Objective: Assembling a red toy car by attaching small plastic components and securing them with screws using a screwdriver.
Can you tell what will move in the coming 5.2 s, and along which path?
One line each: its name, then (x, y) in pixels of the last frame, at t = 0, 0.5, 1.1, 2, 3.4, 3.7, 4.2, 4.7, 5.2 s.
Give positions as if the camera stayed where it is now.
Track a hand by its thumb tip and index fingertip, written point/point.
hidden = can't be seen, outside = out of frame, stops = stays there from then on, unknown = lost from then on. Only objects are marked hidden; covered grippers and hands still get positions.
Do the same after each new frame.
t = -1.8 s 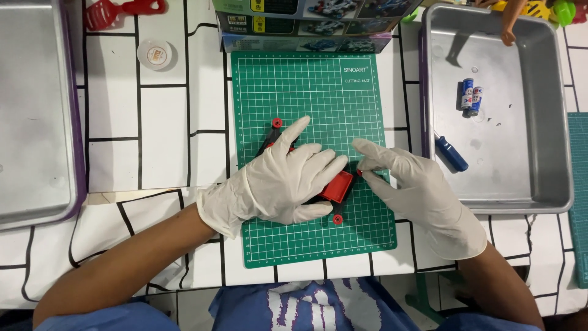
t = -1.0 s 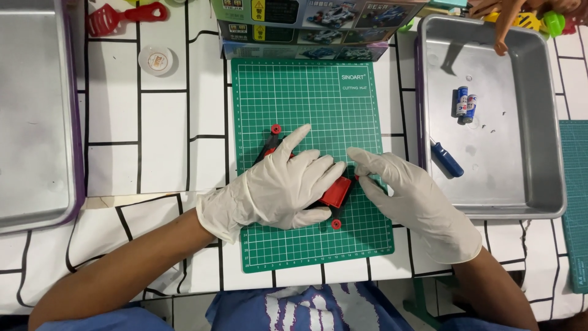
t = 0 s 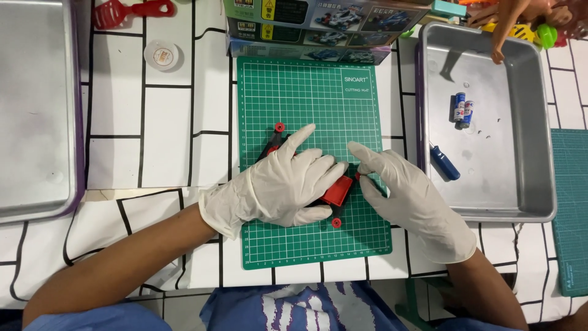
red and black toy car: (311, 177) (311, 177) (312, 177) (315, 159) (309, 155) stops
tiny metal screw: hidden hidden (363, 178) (361, 145) stops
tiny metal screw: (488, 136) (488, 136) (488, 136) hidden (350, 190) (349, 190) stops
left hand: (335, 211)/(341, 162) (335, 211)/(341, 163) (338, 217)/(347, 163) (342, 191)/(327, 137) (339, 189)/(322, 130) stops
right hand: (367, 177)/(357, 144) (366, 178)/(352, 144) (380, 177)/(377, 133) (496, 139)/(491, 123) (356, 193)/(358, 184) (357, 192)/(358, 187) (355, 188)/(353, 187) (353, 189)/(354, 186) (351, 193)/(352, 187)

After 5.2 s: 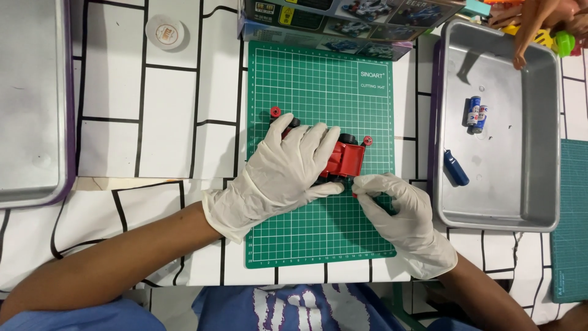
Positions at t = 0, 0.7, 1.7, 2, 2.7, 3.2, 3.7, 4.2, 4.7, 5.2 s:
red and black toy car: (318, 154) (318, 152) (317, 152) (316, 154) (320, 157) (330, 169) (322, 154) (333, 161) (329, 166) (334, 189)
tiny metal screw: (367, 141) (367, 141) (367, 141) (367, 141) (367, 141) (371, 174) (368, 164) (380, 171) (336, 214) (302, 239)
tiny metal screw: (355, 193) (356, 192) hidden hidden (358, 196) (343, 218) (334, 205) hidden hidden hidden
left hand: (348, 190)/(333, 126) (347, 190)/(335, 127) (346, 190)/(334, 127) (345, 192)/(333, 127) (342, 190)/(342, 132) (343, 210)/(361, 152) (335, 181)/(351, 144) (365, 192)/(345, 139) (308, 197)/(339, 179) (348, 208)/(319, 182)
right hand: (359, 193)/(362, 188) (362, 191)/(360, 186) (358, 193)/(360, 187) (357, 193)/(358, 183) (493, 151)/(498, 130) (513, 124)/(504, 124) (518, 132)/(513, 125) (523, 138)/(511, 131) (527, 140)/(510, 125) (507, 136)/(493, 114)

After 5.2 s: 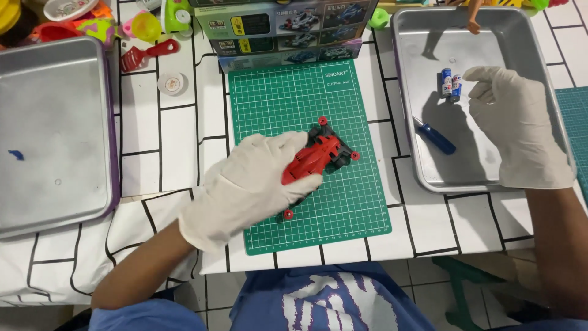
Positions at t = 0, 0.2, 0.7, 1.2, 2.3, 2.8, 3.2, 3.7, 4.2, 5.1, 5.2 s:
red and black toy car: (307, 165) (308, 167) (301, 153) stops
tiny metal screw: (288, 214) (278, 186) (256, 127) stops
left hand: (320, 179)/(294, 163) (319, 185)/(298, 152) (297, 149)/(311, 125) (303, 150)/(312, 127) stops
right hand: (487, 95)/(468, 78) (483, 93)/(463, 67) (349, 170)/(329, 149) (348, 174)/(340, 159) (351, 178)/(343, 162) (353, 179)/(341, 162) (354, 174)/(336, 150) (351, 173)/(333, 145) (349, 177)/(332, 155) (356, 177)/(332, 148) (358, 178)/(334, 149)

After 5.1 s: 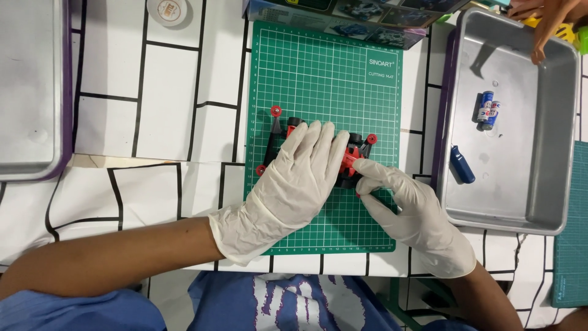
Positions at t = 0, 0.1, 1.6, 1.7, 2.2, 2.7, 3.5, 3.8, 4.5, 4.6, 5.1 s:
red and black toy car: (317, 154) (317, 153) (315, 156) (316, 155) (312, 157) (307, 149) (309, 145) (305, 145) (313, 142) stops
tiny metal screw: (276, 110) (276, 110) (276, 110) (276, 110) (276, 110) (286, 91) (264, 98) (270, 94) stops
tiny metal screw: (261, 170) (261, 170) (261, 170) (261, 170) (261, 170) (250, 139) (322, 86) (326, 82) stops
tiny metal screw: (358, 193) (358, 193) hidden hidden (356, 199) (329, 204) (296, 201) stops
tiny metal screw: (500, 135) (500, 135) (500, 135) (500, 135) hidden hidden hidden hidden hidden hidden (353, 180)
left hand: (315, 151)/(344, 134) (316, 153)/(343, 135) (320, 155)/(342, 137) (318, 160)/(342, 139) (337, 156)/(348, 150) (307, 161)/(336, 152) (309, 148)/(330, 161) (312, 151)/(330, 158) (302, 146)/(336, 158) (312, 148)/(336, 156) (317, 149)/(335, 154)
right hand: (370, 195)/(358, 162) (370, 196)/(357, 163) (363, 196)/(356, 176) (362, 203)/(358, 176) (514, 123)/(517, 106) (513, 136)/(513, 132) (506, 136)/(500, 131) (507, 138)/(502, 126) (401, 172)/(415, 125) (365, 182)/(377, 136) (358, 179)/(368, 150)

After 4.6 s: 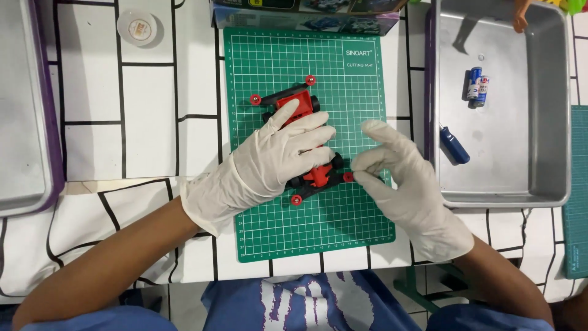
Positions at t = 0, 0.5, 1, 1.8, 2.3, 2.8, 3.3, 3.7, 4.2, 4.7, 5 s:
right hand: (359, 174)/(364, 126) (352, 172)/(358, 142) (350, 179)/(351, 156) (349, 173)/(349, 181) (349, 176)/(346, 169) (350, 174)/(349, 173) (349, 174)/(345, 156) (354, 172)/(344, 157) (360, 171)/(348, 154) (353, 169)/(341, 149) (351, 171)/(344, 147)

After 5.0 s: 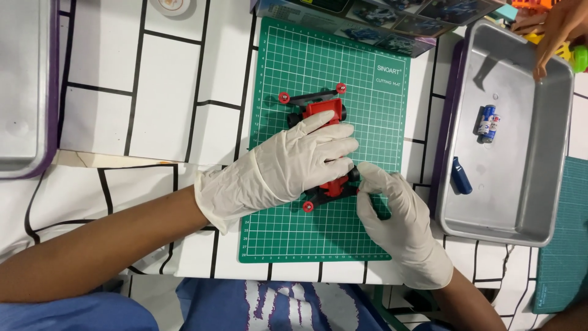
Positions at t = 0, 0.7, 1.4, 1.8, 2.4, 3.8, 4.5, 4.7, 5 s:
red and black toy car: (323, 147) (325, 148) (339, 147) (338, 149) (332, 143) (328, 132) (332, 132) (328, 132) (326, 132)
blue-handled screwdriver: (460, 176) (460, 176) (463, 176) (475, 167) (542, 163) (408, 154) (400, 158) (391, 166) (390, 175)
tiny metal screw: (284, 97) (284, 97) (292, 85) (272, 104) (272, 92) stops
tiny metal screw: (341, 88) (341, 88) (267, 144) hidden hidden (271, 154) stops
tiny metal screw: (308, 207) (308, 207) (370, 190) (380, 177) (370, 170) stops
tiny metal screw: (362, 191) (363, 192) (394, 140) (384, 121) (376, 114) stops
left hand: (333, 154)/(345, 161) (329, 156)/(348, 162) (351, 129)/(355, 137) (357, 140)/(343, 144) (349, 138)/(371, 133) (350, 143)/(378, 126) (354, 142)/(376, 127) (352, 140)/(376, 124) (349, 136)/(370, 128)
right hand: (366, 187)/(370, 165) (373, 204)/(392, 167) (467, 192)/(475, 179) (484, 187)/(486, 172) (577, 153)/outside (406, 152)/(432, 118) (399, 158)/(417, 129) (386, 167)/(399, 145) (399, 179)/(394, 161)

